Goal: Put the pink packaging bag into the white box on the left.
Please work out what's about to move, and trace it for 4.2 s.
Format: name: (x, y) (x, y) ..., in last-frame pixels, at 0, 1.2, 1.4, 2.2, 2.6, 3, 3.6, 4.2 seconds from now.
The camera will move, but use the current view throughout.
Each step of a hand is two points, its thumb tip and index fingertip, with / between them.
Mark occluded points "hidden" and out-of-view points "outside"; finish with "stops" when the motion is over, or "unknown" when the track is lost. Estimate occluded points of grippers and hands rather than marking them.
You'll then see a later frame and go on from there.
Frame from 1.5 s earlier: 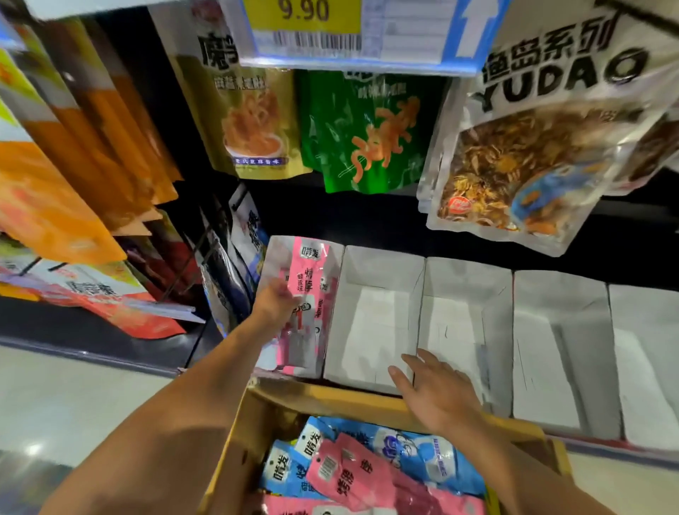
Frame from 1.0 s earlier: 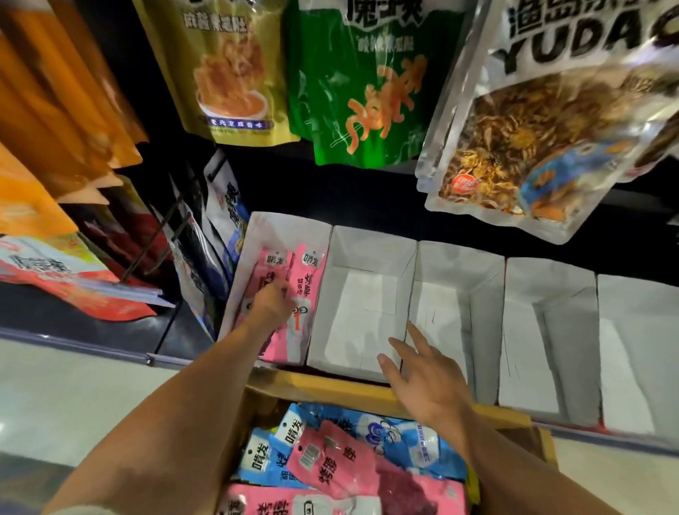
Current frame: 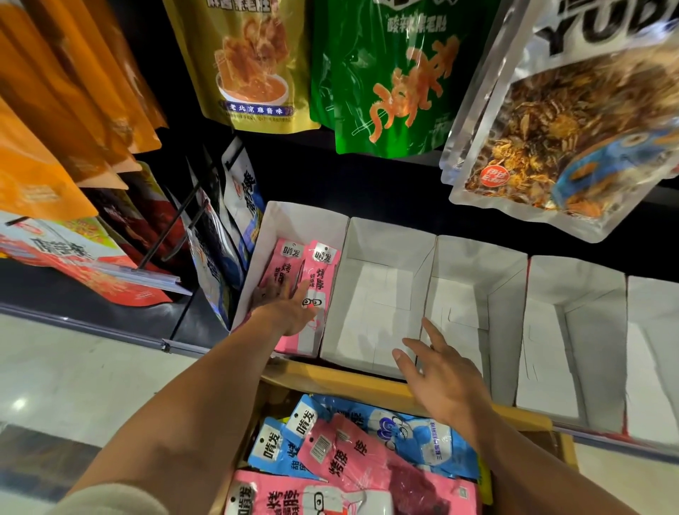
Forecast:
pink snack packet: (312, 297) (317, 279) stops
pink snack packet: (310, 498) (310, 498) (310, 498) outside (330, 510) outside outside (264, 496)
left hand: (304, 314)/(315, 292) outside/(288, 488) outside outside outside/(235, 508) outside outside/(249, 512) (253, 506)/(263, 496)
right hand: (397, 351)/(402, 335) (396, 491)/(404, 451) outside/(363, 514) outside outside outside outside/(393, 479) outside

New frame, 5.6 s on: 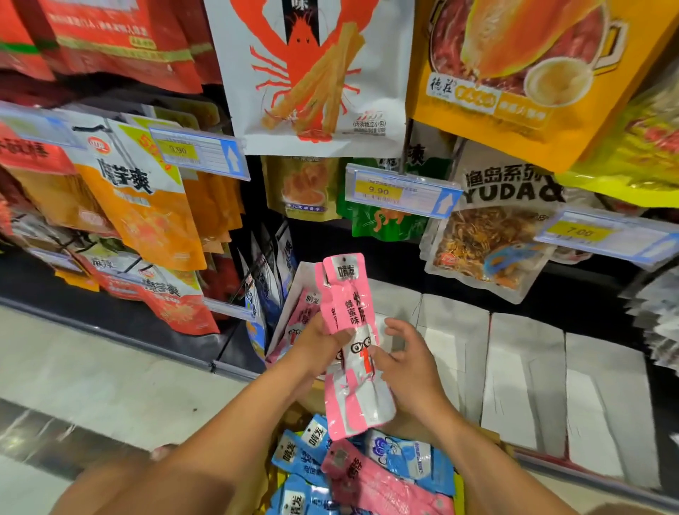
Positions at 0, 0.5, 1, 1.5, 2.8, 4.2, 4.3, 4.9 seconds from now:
pink snack packet: (339, 350) (294, 315) (226, 291) (217, 292) (290, 326) (325, 332) stops
pink snack packet: (359, 340) (352, 316) (306, 318) (300, 327) (303, 319) stops
left hand: (352, 330)/(356, 315) (297, 303)/(310, 292) (230, 281)/(238, 269) (219, 282)/(234, 273) (286, 320)/(298, 312) (326, 347)/(327, 328) (321, 347)/(329, 331) (332, 346)/(313, 316)
right hand: (370, 347)/(380, 324) (363, 322)/(362, 323) (318, 325)/(317, 326) (305, 331)/(311, 335) (376, 373)/(392, 359) (382, 370)/(392, 354) stops

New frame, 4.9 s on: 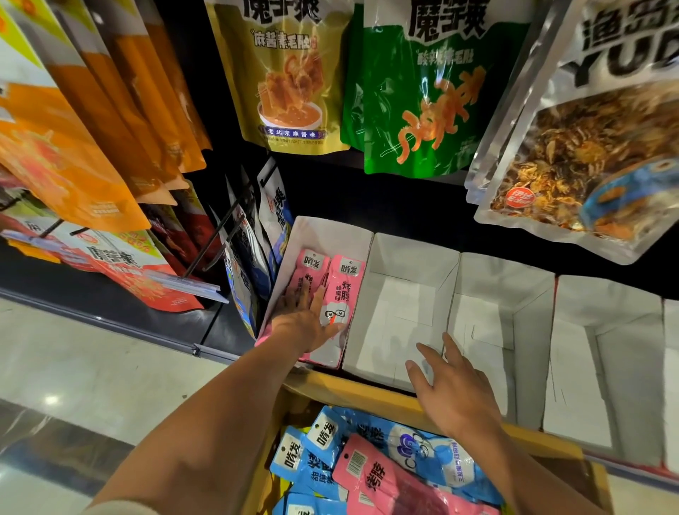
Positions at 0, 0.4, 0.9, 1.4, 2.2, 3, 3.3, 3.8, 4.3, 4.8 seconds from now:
pink snack packet: (395, 484) (395, 484) (395, 484) (395, 484) (400, 477) (381, 496) (345, 507) (318, 499) (314, 497) (319, 431)
left hand: (342, 324)/(318, 286) (335, 320)/(321, 287) (332, 343)/(325, 303) outside/(322, 503) outside outside outside outside/(320, 514) outside/(315, 510) (315, 483)/(327, 462)
right hand: (412, 361)/(420, 338) (412, 362)/(422, 340) (416, 375)/(423, 353) outside/(436, 498) outside/(429, 506) outside outside outside/(425, 486) outside outside/(444, 480)

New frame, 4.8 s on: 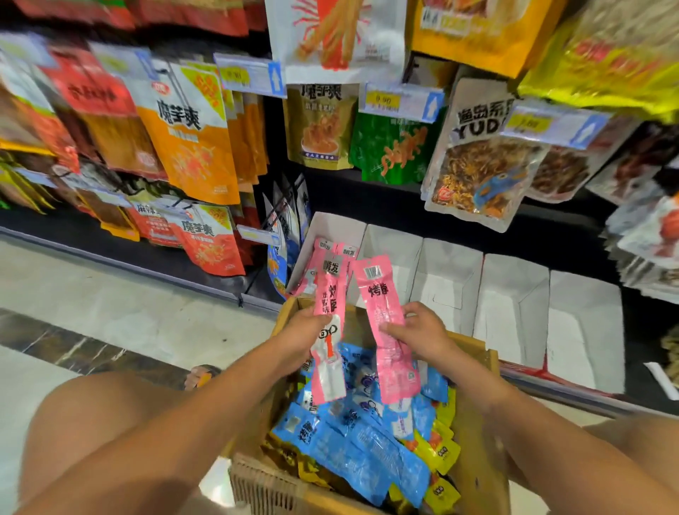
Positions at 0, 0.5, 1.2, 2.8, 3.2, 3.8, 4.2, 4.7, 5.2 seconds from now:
pink snack packet: (329, 327) (358, 261) (372, 250) (270, 200) (267, 202) (305, 207) (323, 236) (330, 260) (328, 263)
pink snack packet: (386, 327) (394, 260) (386, 248) (317, 258) (314, 259) stops
left hand: (332, 320)/(337, 318) (379, 258)/(370, 253) (376, 232)/(389, 245) (268, 191)/(273, 186) (266, 193)/(270, 187) (304, 205)/(308, 196) (321, 236)/(321, 233) (329, 257)/(327, 256) (326, 256)/(321, 259)
right hand: (380, 331)/(397, 320) (392, 260)/(395, 255) (384, 246)/(381, 230) (330, 262)/(329, 268) (310, 267)/(315, 267) (393, 293)/(403, 287) (395, 290)/(400, 285) (396, 288)/(402, 278) (397, 290)/(403, 279)

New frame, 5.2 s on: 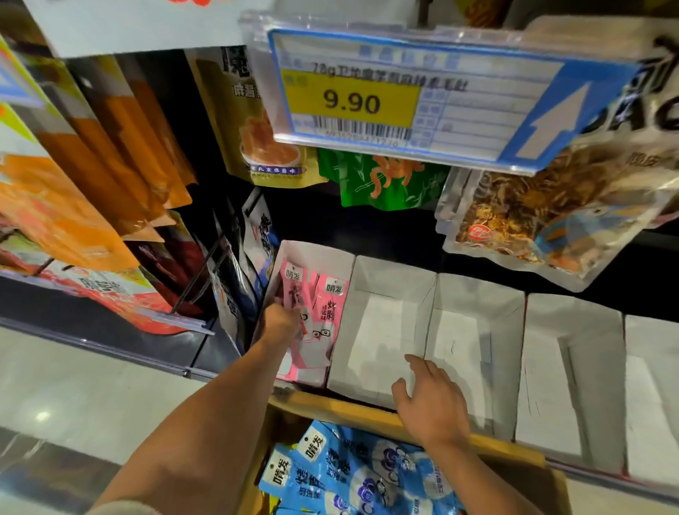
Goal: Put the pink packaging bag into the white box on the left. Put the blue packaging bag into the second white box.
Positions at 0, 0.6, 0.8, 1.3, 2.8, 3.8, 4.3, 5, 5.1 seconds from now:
pink snack packet: (303, 319) (301, 324) (301, 327) (293, 328) stops
blue snack packet: hidden hidden hidden hidden outside outside outside (295, 495) (323, 501)
blue snack packet: hidden hidden hidden outside outside outside outside (423, 484) (432, 459)
left hand: (300, 310)/(294, 312) (289, 325)/(285, 328) (287, 332)/(286, 332) (270, 423)/(277, 398) outside outside outside (297, 479)/(309, 467) (320, 452)/(342, 465)
right hand: (403, 377)/(410, 351) (405, 377)/(411, 354) (405, 380)/(409, 358) (400, 424)/(401, 397) outside outside outside (471, 446)/(484, 466) (466, 432)/(482, 461)

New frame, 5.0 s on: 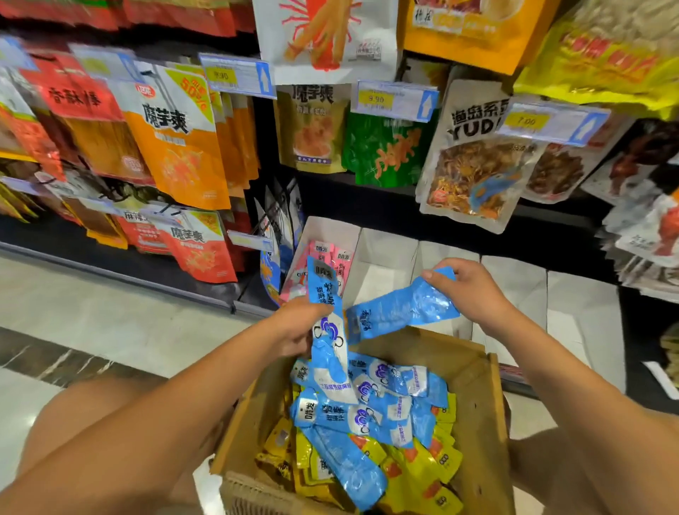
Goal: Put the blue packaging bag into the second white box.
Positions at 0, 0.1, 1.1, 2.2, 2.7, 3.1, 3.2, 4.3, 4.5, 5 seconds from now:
blue snack packet: (329, 327) (345, 329) (350, 287) (315, 247) (313, 246) (313, 252) (314, 253) (378, 242) (394, 252) (387, 293)
blue snack packet: (401, 308) (406, 291) (372, 288) (365, 280) (359, 282) (358, 285) (358, 285) (370, 294) stops
left hand: (333, 309)/(337, 314) (346, 294)/(357, 310) (369, 298)/(367, 288) (316, 243)/(324, 233) (313, 242)/(322, 233) (314, 249)/(322, 238) (316, 249)/(323, 238) (377, 242)/(377, 236) (391, 256)/(393, 251) (387, 296)/(376, 282)
right hand: (423, 270)/(430, 284) (421, 262)/(429, 278) (385, 293)/(383, 297) (373, 290)/(377, 286) (358, 304)/(365, 283) (352, 311)/(359, 285) (352, 309)/(358, 285) (439, 314)/(435, 324) (439, 315)/(435, 321) (442, 316)/(438, 326)

